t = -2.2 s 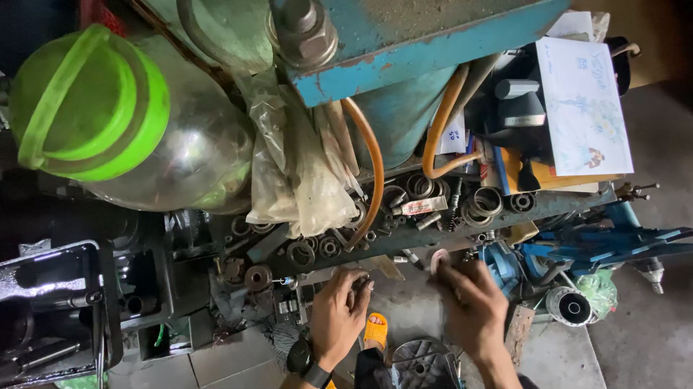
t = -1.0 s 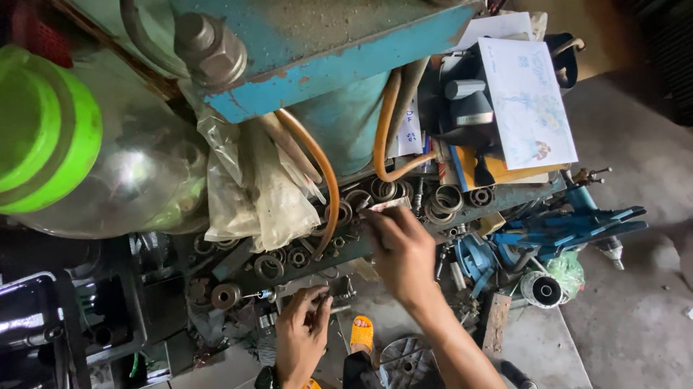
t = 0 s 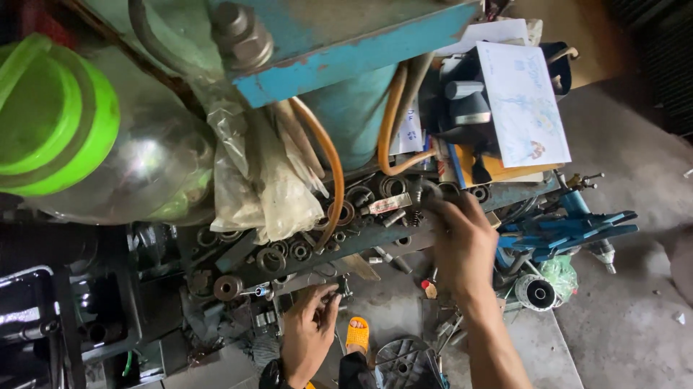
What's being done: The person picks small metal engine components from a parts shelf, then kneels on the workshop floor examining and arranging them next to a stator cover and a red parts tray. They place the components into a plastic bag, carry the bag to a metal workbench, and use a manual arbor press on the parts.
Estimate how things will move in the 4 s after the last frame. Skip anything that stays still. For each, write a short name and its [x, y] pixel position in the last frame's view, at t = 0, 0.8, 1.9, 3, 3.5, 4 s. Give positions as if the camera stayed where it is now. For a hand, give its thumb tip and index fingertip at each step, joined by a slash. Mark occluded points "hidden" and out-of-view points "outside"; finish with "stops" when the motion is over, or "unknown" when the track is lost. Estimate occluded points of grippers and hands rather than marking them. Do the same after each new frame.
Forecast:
left hand: [339, 298]/[335, 287] [334, 304]/[331, 294] [330, 301]/[297, 264] [384, 358]/[395, 335] outside/[273, 382] outside
right hand: [427, 214]/[422, 202] [398, 204]/[385, 185] [333, 247]/[335, 235] unknown

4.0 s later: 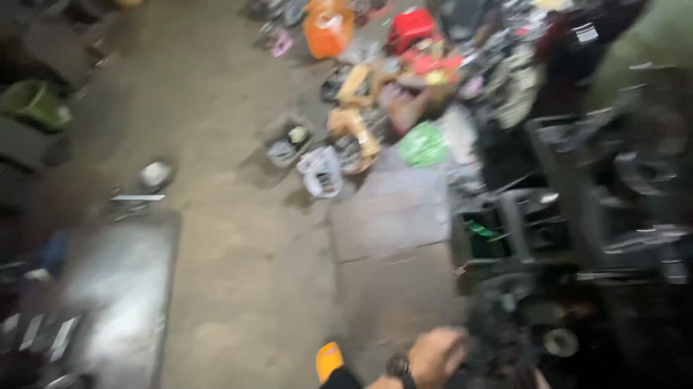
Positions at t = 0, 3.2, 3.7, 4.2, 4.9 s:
left hand: [466, 356]/[469, 336] outside unknown

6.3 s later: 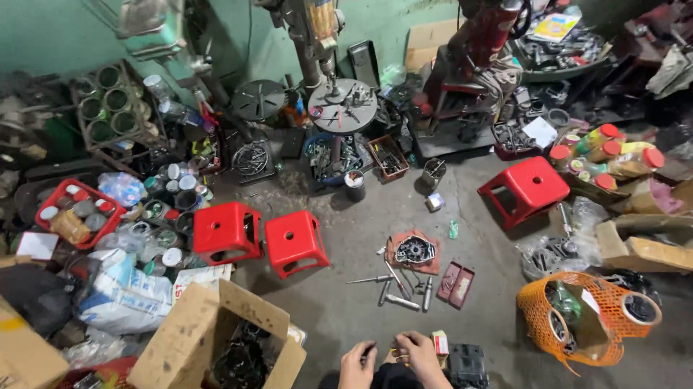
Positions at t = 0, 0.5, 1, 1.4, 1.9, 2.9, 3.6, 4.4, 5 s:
short steel driver bit: [366, 352] [384, 295] [397, 256] [404, 232] [400, 251] [396, 256] [396, 260] [416, 255] [418, 258]
small steel driver bit: hidden hidden hidden [451, 281] [451, 281] [451, 281] [459, 276] [422, 258] [449, 285]

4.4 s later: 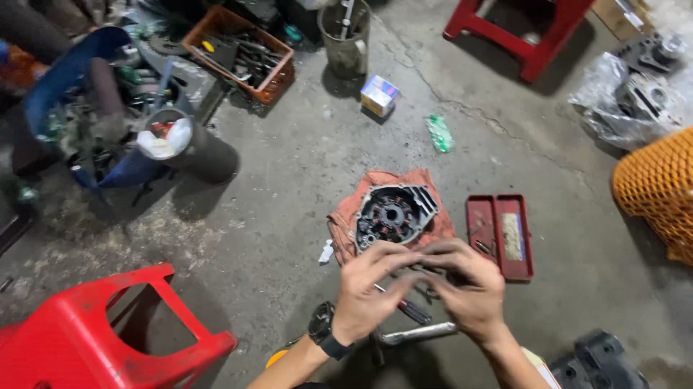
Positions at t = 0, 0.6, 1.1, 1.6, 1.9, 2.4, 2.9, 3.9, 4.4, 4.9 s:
short steel driver bit: [405, 269] [413, 265] [410, 263] [412, 268] [407, 274] [407, 268] [414, 258] [394, 257] [394, 282] [395, 288]
small steel driver bit: [429, 269] [483, 246] [464, 252] [427, 266] [420, 271] [418, 270] [426, 260] [407, 255] [413, 281] [412, 286]
left hand: [413, 272]/[414, 255] [412, 272]/[418, 259] [412, 273]/[417, 259] [411, 274]/[416, 261] [403, 280]/[410, 267] [406, 282]/[409, 269] [402, 267]/[407, 255] [402, 269]/[396, 249] [396, 286]/[386, 277] [400, 292]/[392, 284]
right hand: [422, 272]/[424, 255] [485, 250]/[483, 246] [487, 246]/[488, 246] [431, 269]/[434, 252] [416, 273]/[422, 258] [415, 278]/[418, 265] [422, 268]/[425, 248] [412, 261]/[409, 254] [420, 274]/[405, 272] [401, 297]/[407, 285]

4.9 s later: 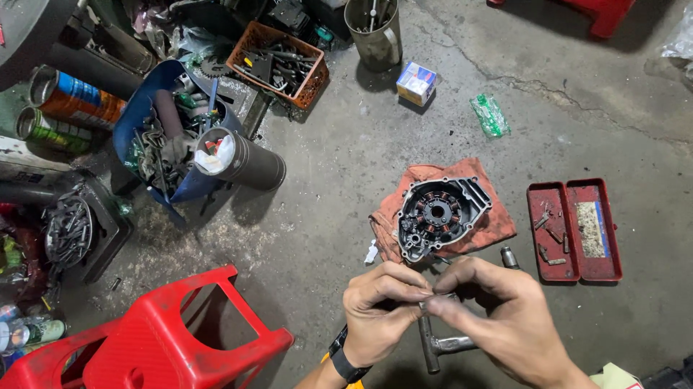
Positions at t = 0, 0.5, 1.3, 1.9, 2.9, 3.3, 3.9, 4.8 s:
short steel driver bit: [427, 301] [427, 311] [427, 312] [427, 311] [428, 310] [426, 304] [430, 303] [424, 287]
left hand: [433, 305]/[423, 297] [431, 313]/[420, 304] [432, 313]/[421, 306] [434, 315]/[421, 307] [433, 313]/[421, 304] [428, 305]/[422, 297] [429, 306]/[422, 296] [417, 293]/[416, 279]
right hand: [436, 310]/[443, 297] [453, 313]/[443, 300] [452, 316]/[445, 304] [454, 316]/[447, 305] [454, 314]/[447, 302] [449, 321]/[450, 302] [447, 320]/[452, 292] [444, 309]/[451, 279]

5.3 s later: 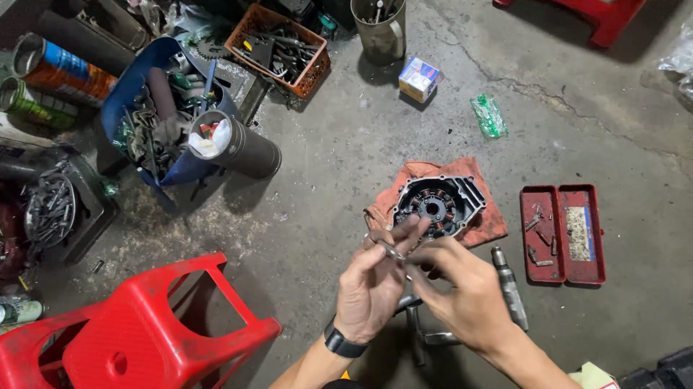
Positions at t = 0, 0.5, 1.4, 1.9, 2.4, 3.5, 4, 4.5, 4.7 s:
short steel driver bit: [390, 250] [432, 284] [432, 291] [433, 293] [430, 289] [415, 288] [391, 265] [404, 282] [405, 286]
small steel driver bit: [409, 267] [445, 287] [447, 294] [446, 296] [442, 291] [441, 287] [447, 286] [440, 282] [441, 284]
left hand: [380, 247]/[387, 238] [430, 290]/[428, 276] [427, 300]/[424, 281] [429, 300]/[423, 284] [429, 296]/[424, 275] [403, 286]/[419, 269] [394, 264]/[414, 256] [394, 281]/[404, 274] [395, 284]/[403, 279]
right hand: [414, 273]/[417, 255] [443, 297]/[459, 277] [446, 301]/[455, 279] [451, 303]/[455, 284] [441, 305]/[447, 283] [448, 295]/[446, 279] [451, 297]/[451, 279] [446, 293]/[447, 274] [444, 297]/[447, 277]

